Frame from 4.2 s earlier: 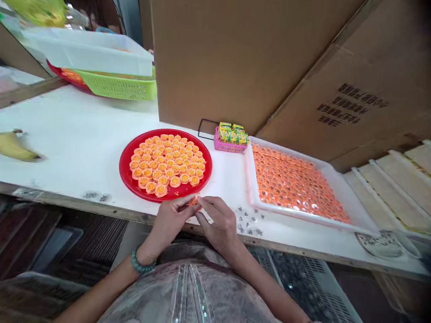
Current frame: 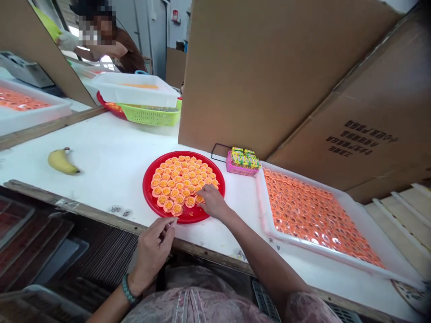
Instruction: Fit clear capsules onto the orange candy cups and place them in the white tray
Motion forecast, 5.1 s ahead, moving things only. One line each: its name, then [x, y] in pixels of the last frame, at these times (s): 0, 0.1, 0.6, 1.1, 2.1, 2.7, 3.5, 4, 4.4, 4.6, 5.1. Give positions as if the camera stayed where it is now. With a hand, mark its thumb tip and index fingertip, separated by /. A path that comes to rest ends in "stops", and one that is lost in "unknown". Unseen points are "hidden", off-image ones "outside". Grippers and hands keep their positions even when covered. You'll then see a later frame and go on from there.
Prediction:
orange candy cup: [199, 198] [199, 199] [192, 200] [197, 196] [200, 201] [193, 197] [209, 219] [205, 215] [202, 214] [207, 216] [208, 219]
small clear capsule: hidden hidden hidden hidden hidden hidden hidden hidden hidden [226, 222] [214, 217]
left hand: [173, 226]/[176, 221] [172, 224]/[174, 219] [186, 191]/[190, 193] [198, 194]/[200, 190] [200, 199]/[198, 199] [194, 194]/[193, 193] [213, 213]/[210, 212] [207, 210]/[205, 207] [203, 208]/[202, 207] [205, 211]/[206, 209] [209, 215]/[209, 211]
right hand: [200, 205]/[197, 195] [199, 204]/[196, 196] [195, 204]/[189, 194] [199, 199]/[192, 191] [202, 208]/[198, 206] [202, 209]/[201, 202] [247, 237]/[246, 238] [233, 235]/[233, 235] [232, 225]/[228, 226] [228, 218]/[222, 217] [213, 215]/[212, 215]

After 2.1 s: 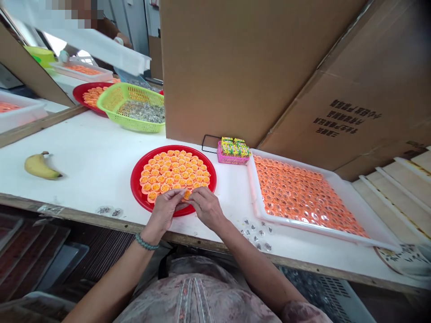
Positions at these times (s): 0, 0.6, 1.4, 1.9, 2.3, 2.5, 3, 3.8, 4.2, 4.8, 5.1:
orange candy cup: [187, 194] [181, 190] [198, 210] [195, 206] [191, 206] [196, 207] [197, 210] [199, 209] stops
small clear capsule: hidden hidden hidden hidden hidden [215, 211] [202, 208] stops
left hand: [186, 192]/[186, 191] [181, 187]/[181, 187] [201, 204]/[199, 204] [195, 201]/[194, 199] [191, 200]/[191, 199] [194, 203]/[195, 201] [197, 206]/[198, 202] [205, 212]/[207, 205] [204, 208]/[203, 200] stops
right hand: [190, 200]/[186, 199] [190, 201]/[190, 194] [238, 223]/[237, 224] [225, 222]/[225, 222] [223, 213]/[220, 215] [217, 207]/[211, 207] [201, 206]/[201, 206] [203, 204]/[203, 203] [206, 214]/[205, 203] stops

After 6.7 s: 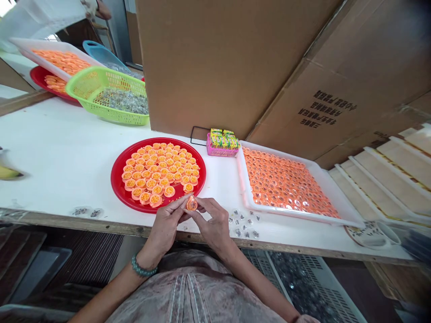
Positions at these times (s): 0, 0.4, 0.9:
left hand: [189, 202]/[192, 194] [191, 205]/[194, 196] [196, 207]/[196, 199]

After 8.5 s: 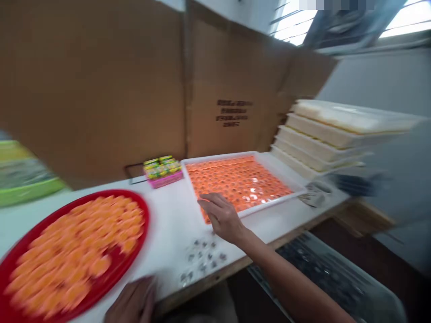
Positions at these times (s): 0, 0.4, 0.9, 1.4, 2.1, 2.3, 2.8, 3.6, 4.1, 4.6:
orange candy cup: [100, 266] [100, 266] [100, 266] [100, 270] [91, 274] [95, 285] [86, 282] [88, 281] [83, 283] [85, 289]
right hand: [208, 209]/[196, 204] [109, 244]/[106, 249] [100, 276]/[101, 267] [89, 282]/[93, 270] [79, 285]/[78, 265] [140, 249]/[139, 247] [203, 264]/[205, 248] [171, 240]/[172, 236] [168, 238]/[165, 237] [112, 268]/[115, 258]

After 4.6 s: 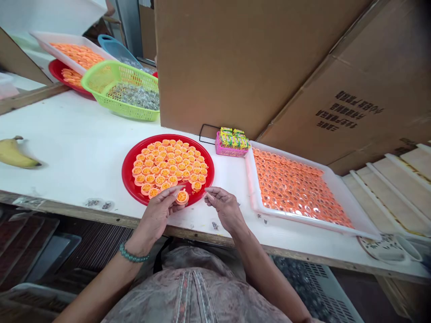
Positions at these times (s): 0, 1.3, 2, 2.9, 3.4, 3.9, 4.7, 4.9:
orange candy cup: [182, 197] [195, 203] [194, 202] [194, 200] stops
small clear capsule: [207, 198] [198, 198] [195, 201] [196, 198] [205, 200] [202, 200] [197, 197] [196, 196]
left hand: [181, 192]/[182, 187] [195, 203]/[196, 194] [196, 203]/[195, 194] [198, 203]/[195, 192] stops
right hand: [208, 195]/[205, 190] [200, 200]/[199, 196] [197, 208]/[196, 197] [199, 208]/[201, 198] [204, 205]/[206, 195] [203, 204]/[204, 195] [201, 204]/[201, 196] [200, 205]/[200, 198]

